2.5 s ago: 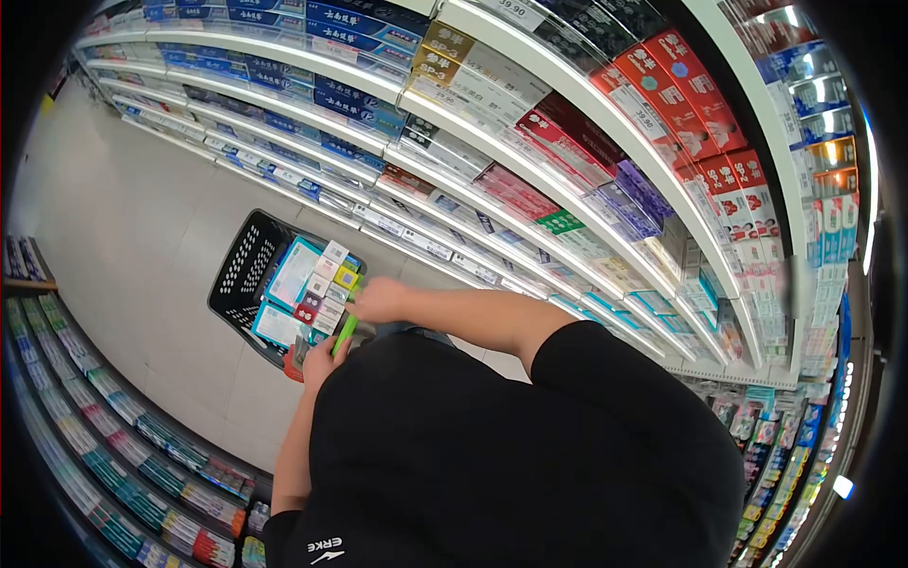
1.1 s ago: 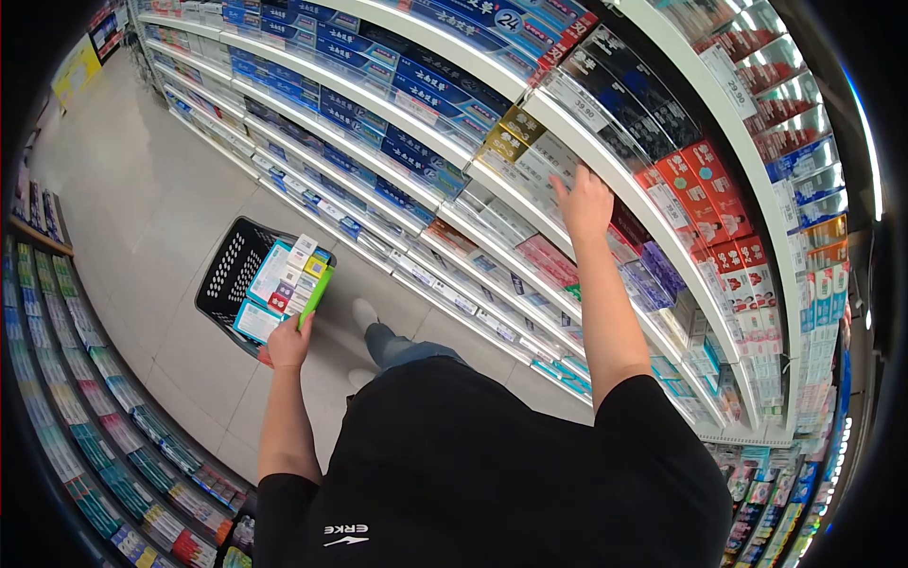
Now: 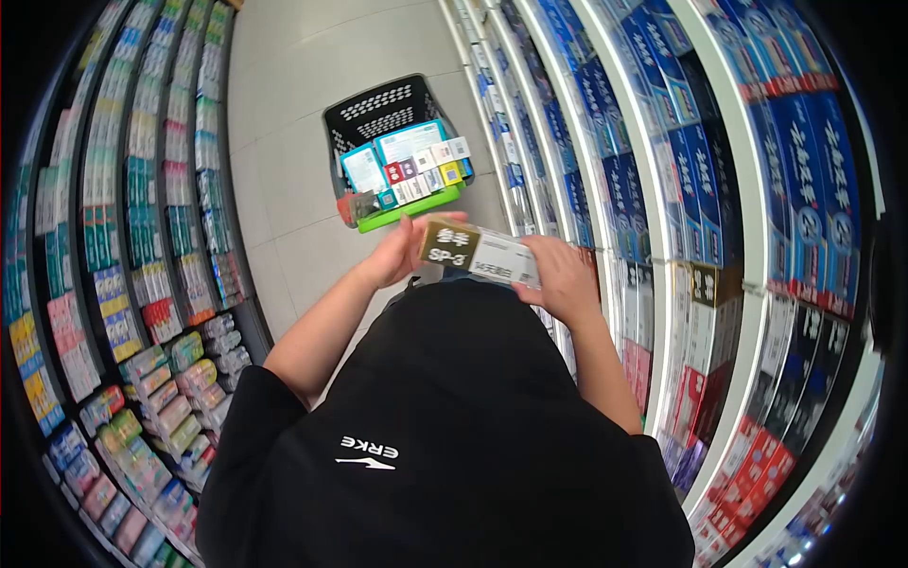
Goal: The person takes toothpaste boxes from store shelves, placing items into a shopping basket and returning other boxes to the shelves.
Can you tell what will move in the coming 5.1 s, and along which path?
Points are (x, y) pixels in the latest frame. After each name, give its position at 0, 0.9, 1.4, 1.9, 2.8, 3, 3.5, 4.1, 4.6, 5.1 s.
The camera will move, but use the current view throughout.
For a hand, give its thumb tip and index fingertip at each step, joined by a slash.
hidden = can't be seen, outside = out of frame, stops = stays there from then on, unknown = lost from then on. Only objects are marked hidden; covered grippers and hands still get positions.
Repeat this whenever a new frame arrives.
black shopping basket with green handle: (396, 151) (390, 137) (368, 125) (366, 131) (354, 107) (361, 98) (365, 79) (363, 48) (355, 35) (351, 32)
gold and white SP-3 toothpaste box: (478, 256) (346, 185) (373, 176) (344, 115) stops
blue toothpaste box with 24 logo: hidden hidden hidden hidden hidden hidden (695, 130) (695, 130) (690, 88) (701, 92)
left hand: (421, 218)/(458, 215) (346, 177)/(342, 188) (392, 176)/(375, 182) (400, 196)/(397, 199) (391, 180)/(387, 172) (389, 171)/(387, 161) (380, 142)/(375, 133) (365, 105)/(360, 99) (357, 88)/(339, 88) (354, 87)/(335, 87)
right hand: (517, 281)/(527, 241) (454, 224)/(429, 201) (463, 229)/(426, 200) (451, 206)/(448, 194) (436, 166)/(436, 157) (431, 162)/(433, 148) (413, 134)/(416, 123) (587, 38)/(599, 22) (649, 41)/(670, 24) (655, 40)/(686, 54)

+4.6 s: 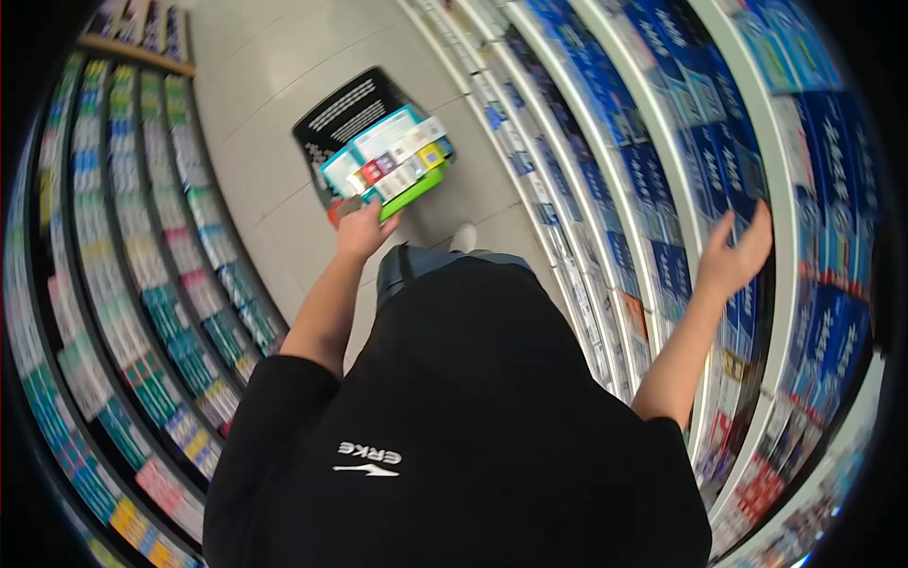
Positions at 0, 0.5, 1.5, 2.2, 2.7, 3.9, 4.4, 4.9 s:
black shopping basket with green handle: (373, 145) (364, 139) (375, 130) (343, 107) (325, 134) (326, 129) (335, 113) (351, 113)
blue toothpaste box with 24 logo: (741, 177) (745, 165) (650, 142) (409, 204) (328, 158) (372, 140) (435, 131) (346, 42)
left hand: (399, 214)/(376, 216) (393, 211)/(370, 213) (390, 210)/(372, 200) (318, 165)/(339, 149) (268, 153)/(269, 148) (343, 123)/(331, 133) (412, 110)/(398, 108) (384, 154)/(384, 153)
right hand: (736, 211)/(762, 200) (733, 178)/(756, 189) (690, 212)/(726, 195) (469, 140)/(452, 148) (403, 203)/(406, 171) stops

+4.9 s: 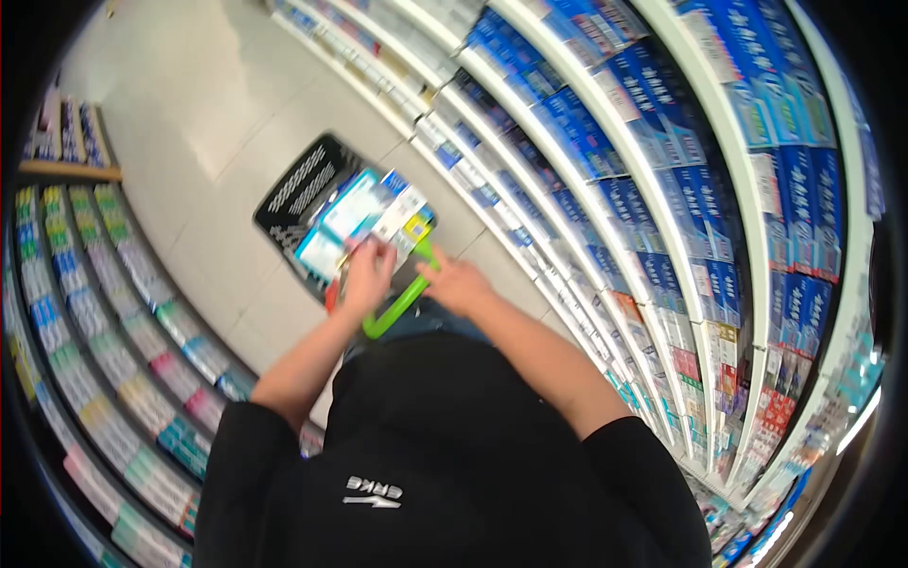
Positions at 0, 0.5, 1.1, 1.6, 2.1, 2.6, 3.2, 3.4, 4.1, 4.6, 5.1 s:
black shopping basket with green handle: (345, 219) (334, 215) (314, 195) (284, 170) (260, 146) (251, 129) (228, 114) (224, 105) (213, 94) (209, 83) (208, 71)
left hand: (392, 253)/(389, 250) (397, 290)/(387, 280) (364, 254)/(357, 243) (319, 228)/(313, 218) (271, 199)/(263, 192) (245, 180)/(234, 181) (223, 156)/(211, 158) (216, 148)/(204, 152) (200, 126)/(189, 130) (191, 110)/(180, 115) (185, 93)/(174, 99)
right hand: (425, 295)/(420, 268) (410, 278)/(405, 251) (373, 243)/(367, 218) (340, 212)/(330, 188) (538, 61)/(542, 40) (607, 28)/(624, 3) outside outside outside unknown

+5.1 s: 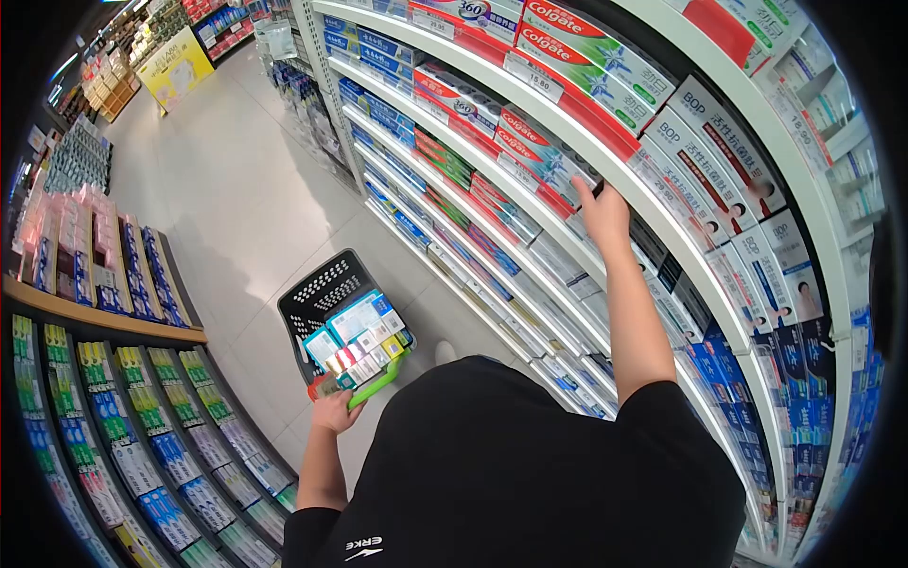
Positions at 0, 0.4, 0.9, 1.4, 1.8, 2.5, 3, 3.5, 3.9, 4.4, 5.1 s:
black shopping basket with green handle: (342, 321) (341, 321) (337, 321) (337, 321) (337, 321) (337, 321) (337, 321) (337, 322) (334, 320) (325, 309) (297, 272)
red and silver Colgate toothpaste box: (550, 152) (484, 221) (370, 323) (305, 324) (344, 313) (346, 309) (340, 309) (301, 299) stops
left hand: (364, 402)/(348, 402) (365, 399)/(353, 381) (333, 328)/(354, 321) (305, 332)/(308, 333) (348, 312)/(342, 319) (369, 309)/(356, 308) (362, 310)/(353, 310) (362, 393)/(355, 397) (355, 395)/(351, 393) (345, 375)/(331, 376) (314, 321)/(300, 326)
right hand: (577, 179)/(596, 172) (523, 236)/(536, 207) (406, 302)/(420, 264) (479, 355)/(485, 327) (524, 420)/(529, 407) (510, 413)/(516, 404) (527, 417)/(532, 411) (394, 388)/(390, 373) (386, 377)/(389, 371) (371, 353)/(376, 352) (385, 312)/(382, 298)

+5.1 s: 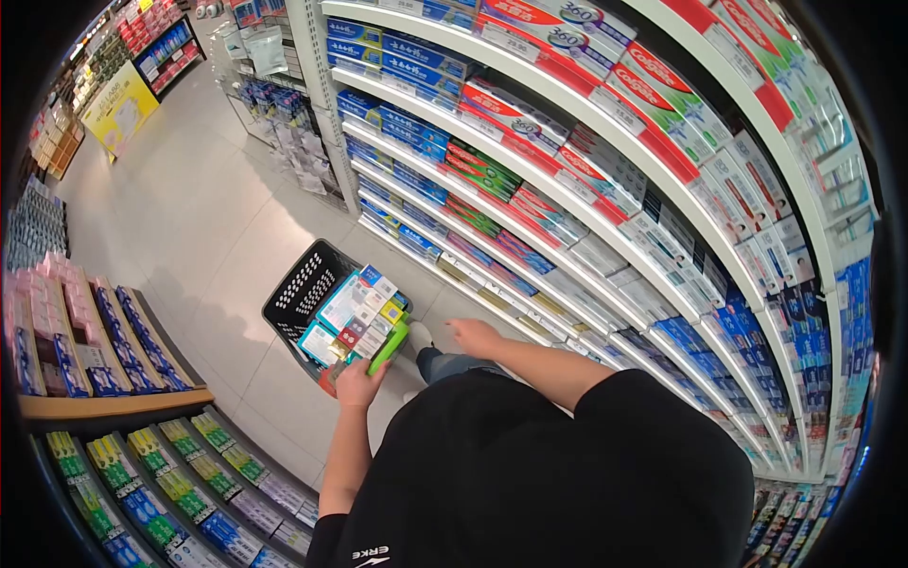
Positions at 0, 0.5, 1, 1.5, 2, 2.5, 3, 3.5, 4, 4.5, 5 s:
black shopping basket with green handle: (335, 312) (315, 292) (300, 278) (287, 268) (265, 251) (249, 246) (232, 241) stops
blue Yunnan Baiyao toothpaste box: (423, 54) (423, 54) (423, 59) (425, 66) (404, 93) (312, 196) (286, 242) (277, 237) (288, 227) (239, 266) (283, 247)
left hand: (386, 364)/(367, 372) (357, 340)/(339, 349) (336, 326)/(320, 333) (318, 311)/(303, 320) (292, 288)/(279, 300) (279, 275)/(272, 292) (210, 223)/(242, 224) (202, 229)/(220, 227) (201, 228)/(215, 212) (217, 250)/(216, 256) (261, 227)/(255, 239)
right hand: (456, 336)/(448, 323) (477, 173)/(478, 152) (444, 79)/(467, 62) (448, 75)/(469, 71) (421, 108)/(436, 88) (316, 188)/(326, 185) (278, 193)/(284, 197) (253, 147)/(233, 187) (286, 132)/(257, 172) (400, 220)/(401, 241) (442, 289)/(454, 294)

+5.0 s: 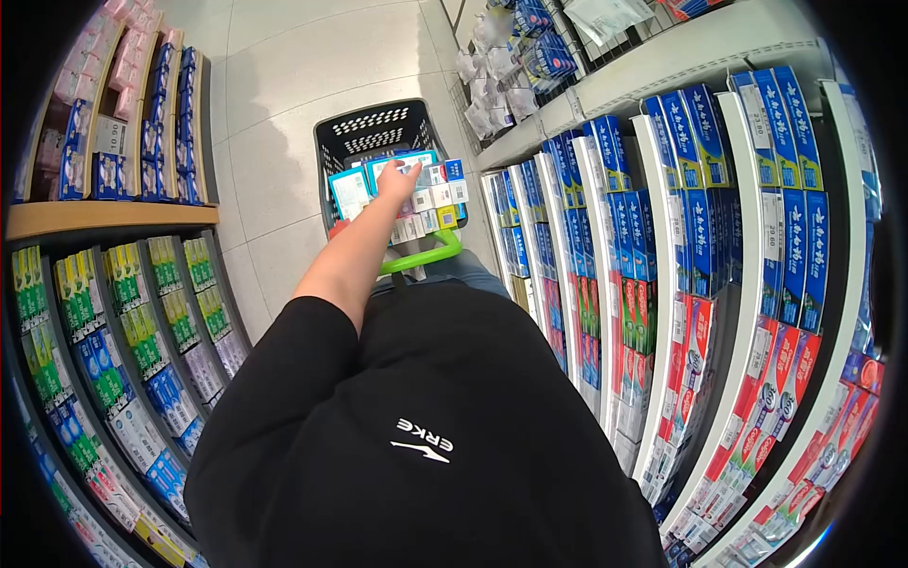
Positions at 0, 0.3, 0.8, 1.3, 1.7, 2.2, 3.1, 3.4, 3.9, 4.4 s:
black shopping basket with green handle: (389, 173) (389, 173) (378, 177) (380, 194) (390, 209) (401, 227) (356, 263) (345, 276) (339, 266) (356, 224)
left hand: (421, 167)/(400, 166) (411, 194)/(402, 189) (417, 276)/(400, 263) (381, 288)/(382, 259) (395, 317)/(386, 281) (386, 334)/(372, 293) (341, 351)/(343, 312) (321, 339)/(326, 304) (294, 306)/(310, 274) (298, 253)/(324, 236)
right hand: (528, 360)/(529, 365) (529, 362)/(531, 365) (511, 289)/(514, 271) (447, 271)/(442, 247) (444, 275)/(443, 251) (433, 295)/(437, 281) (406, 322)/(413, 312) (387, 329)/(396, 318) (346, 324)/(360, 305) (315, 243)/(330, 253)

